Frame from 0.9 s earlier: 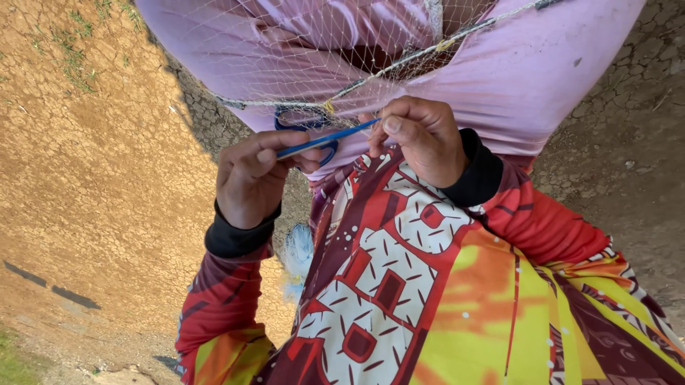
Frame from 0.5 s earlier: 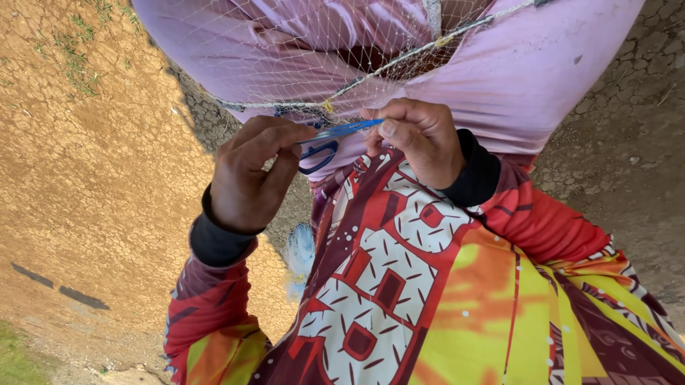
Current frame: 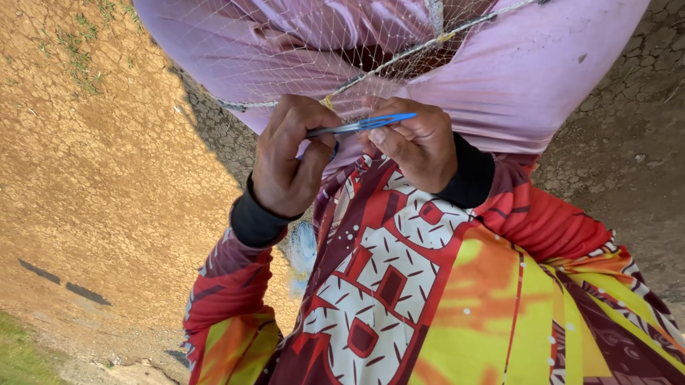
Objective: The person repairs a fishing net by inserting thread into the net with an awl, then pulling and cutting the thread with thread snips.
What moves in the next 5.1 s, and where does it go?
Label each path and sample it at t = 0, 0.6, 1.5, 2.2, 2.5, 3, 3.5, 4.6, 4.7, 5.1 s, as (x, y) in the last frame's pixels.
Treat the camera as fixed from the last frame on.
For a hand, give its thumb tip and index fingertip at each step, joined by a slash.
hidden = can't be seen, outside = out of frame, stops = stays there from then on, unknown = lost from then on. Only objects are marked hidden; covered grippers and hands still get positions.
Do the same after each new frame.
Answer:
blue netting needle: (359, 126) (364, 119) (346, 122) (347, 185) (232, 255) (310, 254) (356, 252) (346, 202) (357, 174) (405, 138)
fishing net with weighted rope: (372, 57) (380, 46) (390, 48) (387, 52) (388, 49) (374, 52) (386, 42) (398, 70) (398, 25) outside
left hand: (328, 134)/(340, 122) (351, 130)/(369, 83) (371, 138)/(393, 102) (372, 184)/(390, 142) (287, 232)/(316, 202) (322, 240)/(335, 222) (360, 246)/(373, 232) (349, 208)/(372, 187) (364, 184)/(379, 159) (391, 142)/(388, 133)
right hand: (368, 132)/(363, 140) (374, 129)/(366, 133) (370, 139)/(370, 135) (364, 147)/(370, 137) (368, 137)/(372, 139) (368, 138)/(367, 138) (425, 106)/(419, 107) (418, 131)/(409, 133) (413, 124)/(408, 131) (473, 91)/(451, 85)

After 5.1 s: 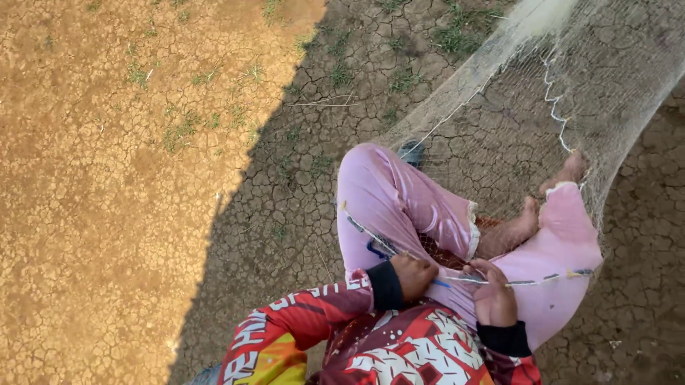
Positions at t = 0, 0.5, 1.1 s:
blue netting needle: (439, 282) (437, 273) (426, 266)
fishing net with weighted rope: (514, 150) (534, 110) (570, 107)
right hand: (493, 275)/(477, 264) (654, 244)/(620, 245) (620, 286)/(610, 286)

